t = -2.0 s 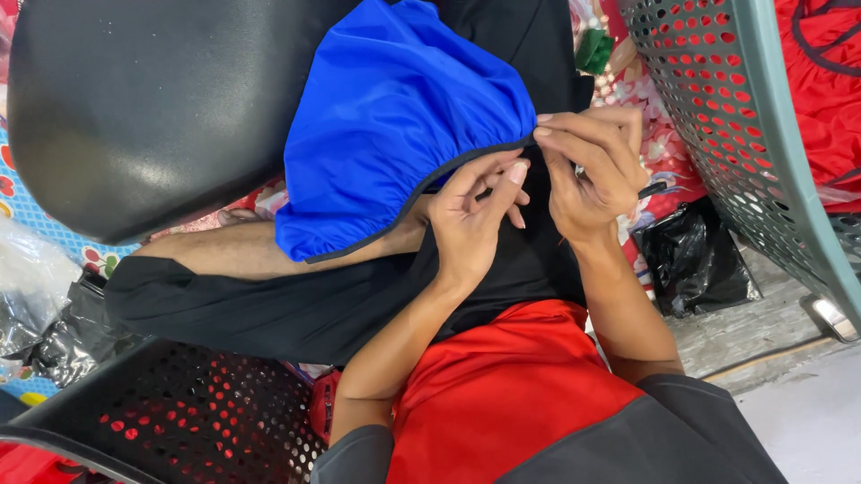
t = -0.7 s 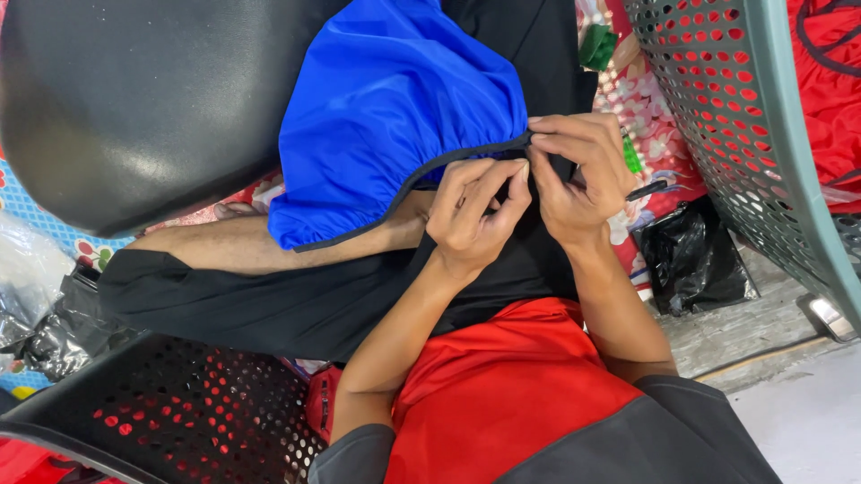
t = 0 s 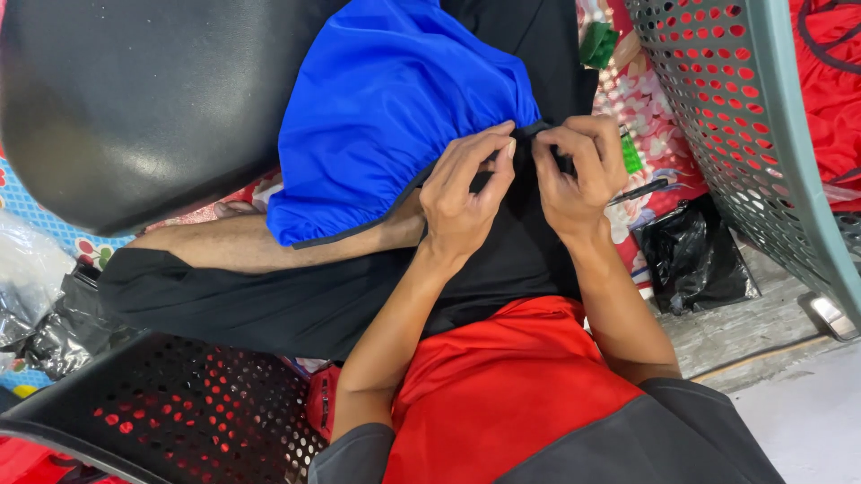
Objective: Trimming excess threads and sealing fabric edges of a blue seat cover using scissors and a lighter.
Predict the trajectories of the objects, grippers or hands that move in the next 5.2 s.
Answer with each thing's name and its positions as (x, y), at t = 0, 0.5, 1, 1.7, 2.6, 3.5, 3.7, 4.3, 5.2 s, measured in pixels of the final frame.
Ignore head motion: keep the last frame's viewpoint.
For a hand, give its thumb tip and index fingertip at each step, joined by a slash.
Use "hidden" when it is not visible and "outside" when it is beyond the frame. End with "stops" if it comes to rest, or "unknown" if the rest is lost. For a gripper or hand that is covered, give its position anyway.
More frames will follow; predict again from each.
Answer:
blue seat cover with black trim: (394, 112) (398, 114) (404, 113) (397, 114) (389, 114) (389, 116) (388, 115) (380, 118) (371, 125)
black thread snips: (640, 191) (640, 191) (640, 191) (636, 182) (536, 171) (530, 173) (526, 175) (531, 161) (448, 185)
left hand: (507, 142)/(510, 133) (509, 142)/(514, 136) (510, 140)/(517, 136) (509, 140)/(514, 133) (504, 143)/(508, 134) (501, 142)/(507, 135) (498, 143)/(502, 138) (512, 251)/(510, 253) (493, 188)/(489, 186)
right hand: (546, 119)/(541, 134) (621, 169)/(618, 159) (634, 217)/(617, 194) (618, 195)/(628, 168) (543, 157)/(531, 149) (541, 156)/(531, 148) (542, 158)/(531, 149) (567, 154)/(574, 147) (504, 154)/(516, 153)

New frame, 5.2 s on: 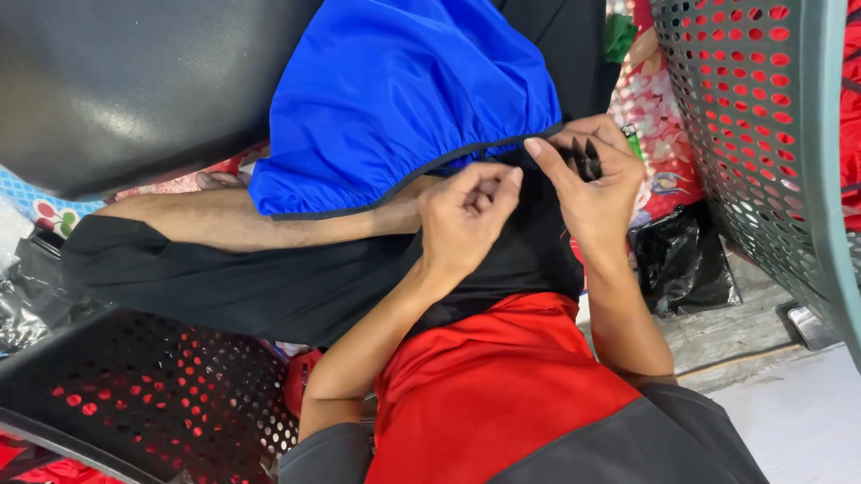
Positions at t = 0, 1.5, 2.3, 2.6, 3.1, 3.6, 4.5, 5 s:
black thread snips: (587, 163) (577, 179) (526, 201) (525, 189) (524, 187) (522, 185) (653, 186) (566, 158)
left hand: (517, 178)/(513, 176) (495, 156)/(498, 154) (503, 158)/(502, 152) (503, 159)/(504, 156) (503, 160)/(503, 157) (506, 160)/(504, 156) (592, 261)/(611, 251) (513, 160)/(508, 144)
right hand: (530, 144)/(543, 143) (527, 161)/(531, 155) (525, 202)/(517, 183) (531, 195)/(515, 182) (531, 192)/(518, 179) (527, 190)/(516, 178) (625, 189)/(643, 161) (533, 144)/(539, 163)

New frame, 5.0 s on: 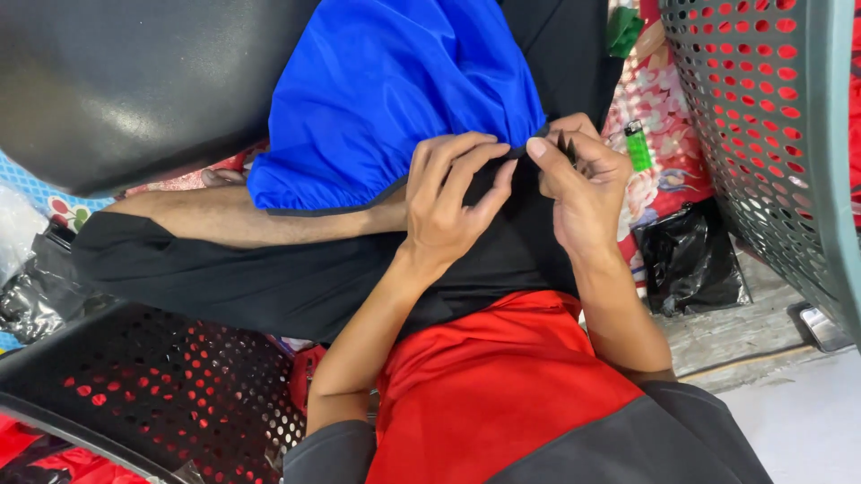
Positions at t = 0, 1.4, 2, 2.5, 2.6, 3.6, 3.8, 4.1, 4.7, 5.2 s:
black thread snips: (569, 155) (570, 162) (521, 209) (519, 198) (519, 198) (518, 196) (526, 205) (662, 207) (625, 182) (564, 162)
left hand: (513, 157)/(507, 141) (488, 158)/(498, 156) (488, 157)/(499, 155) (494, 159)/(502, 154) (495, 159)/(503, 154) (494, 159)/(503, 156) (485, 160)/(498, 158) (565, 225)/(569, 215) (578, 266)/(589, 261) (490, 180)/(481, 162)
right hand: (535, 140)/(541, 160) (536, 154)/(536, 170) (525, 207)/(509, 190) (524, 193)/(508, 183) (524, 192)/(508, 182) (522, 192)/(511, 182) (529, 197)/(512, 187) (681, 203)/(685, 191) (564, 167)/(574, 157) (531, 158)/(533, 178)

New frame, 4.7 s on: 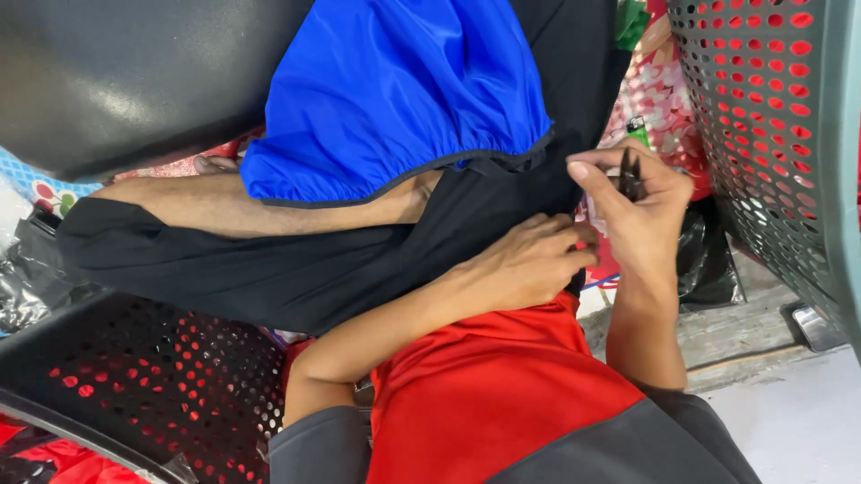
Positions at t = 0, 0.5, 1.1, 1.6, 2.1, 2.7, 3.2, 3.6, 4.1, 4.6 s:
black thread snips: (630, 180) (568, 160) (562, 174) (561, 188) (561, 201) (565, 192) (573, 162) (591, 154) (563, 157) (569, 156)
left hand: (579, 265)/(591, 259) (493, 176)/(485, 158) (467, 175)/(481, 178) (484, 191)/(483, 191) (486, 185)/(482, 184) (479, 183)/(473, 185) (473, 209)/(484, 218) (578, 295)/(574, 270) (514, 171)/(501, 148) (494, 171)/(497, 151)
right hand: (567, 164)/(578, 154) (535, 154)/(537, 174) (526, 169)/(526, 190) (523, 179)/(528, 202) (518, 183)/(518, 200) (522, 176)/(519, 188) (533, 157)/(537, 174) (546, 152)/(549, 163) (525, 162)/(526, 169) (533, 161)/(534, 164)

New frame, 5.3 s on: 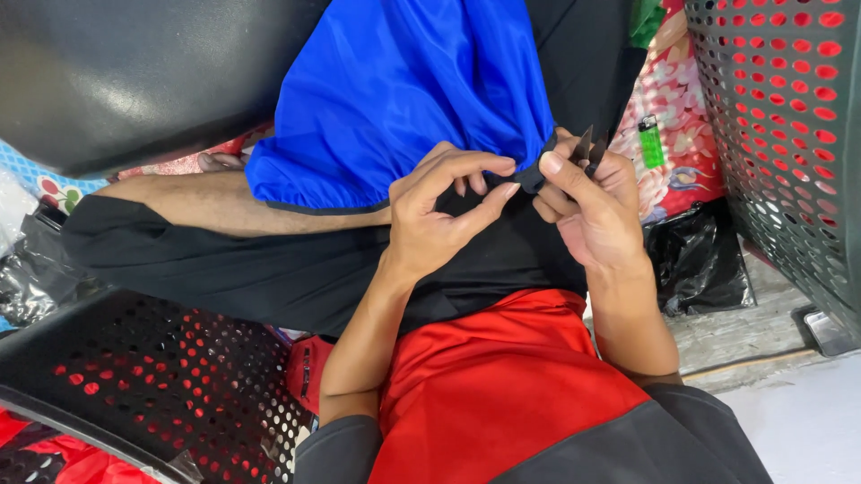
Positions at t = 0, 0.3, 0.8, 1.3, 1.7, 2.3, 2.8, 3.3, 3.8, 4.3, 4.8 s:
black thread snips: (585, 157) (575, 166) (568, 172) (576, 172) (586, 166) (563, 181) (659, 151) (638, 167) stops
green lighter: (651, 142) (651, 142) (651, 142) (651, 142) (651, 142) (651, 142) (655, 145) (657, 146) (573, 195) (566, 191) (561, 185)
left hand: (511, 179)/(509, 158) (511, 180)/(508, 162) (506, 183)/(500, 166) (504, 178)/(500, 165) (488, 190)/(490, 217) (507, 179)/(503, 167) (507, 182)/(495, 172) (521, 181)/(504, 174) (527, 177)/(516, 173) (541, 179)/(533, 169) (540, 178)/(529, 170)
right hand: (543, 162)/(544, 163) (532, 180)/(539, 168) (523, 182)/(532, 172) (537, 178)/(537, 166) (537, 171)/(539, 160) (539, 169)/(539, 155) (635, 144)/(646, 132) (645, 142)/(668, 131) (575, 195)/(535, 194) (586, 165)/(545, 194) (579, 158)/(537, 190)

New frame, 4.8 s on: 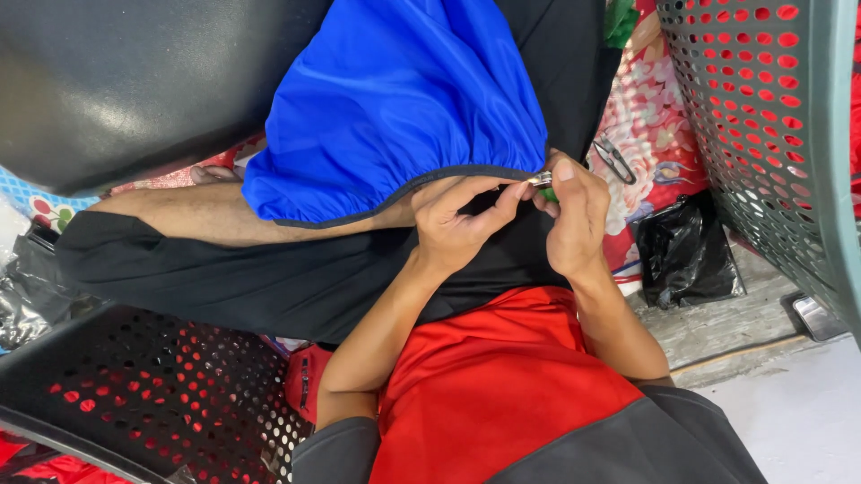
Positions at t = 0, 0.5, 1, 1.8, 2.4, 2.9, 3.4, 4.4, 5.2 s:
blue seat cover with black trim: (400, 112) (395, 107) (390, 105) (383, 97) (374, 102) (379, 110) (380, 112) (380, 115) (389, 115)
green lighter: (545, 186) (557, 228) (582, 196) (571, 174) (556, 181) (562, 163) (564, 158) (531, 207) (644, 122)
left hand: (524, 180)/(512, 173) (514, 184)/(503, 176) (501, 181)/(490, 168) (459, 177)/(483, 175) (486, 164)/(509, 155) (474, 140)/(471, 175) (463, 139)/(476, 167) (471, 137)/(481, 183) (473, 139)/(488, 167)
right hand: (561, 158)/(523, 191) (524, 237)/(545, 172) (541, 169)/(562, 153) (539, 119)/(537, 116) (517, 139)/(509, 133) (504, 157)/(504, 157) (508, 152)/(506, 150) (510, 155)/(503, 149) (647, 115)/(645, 110)

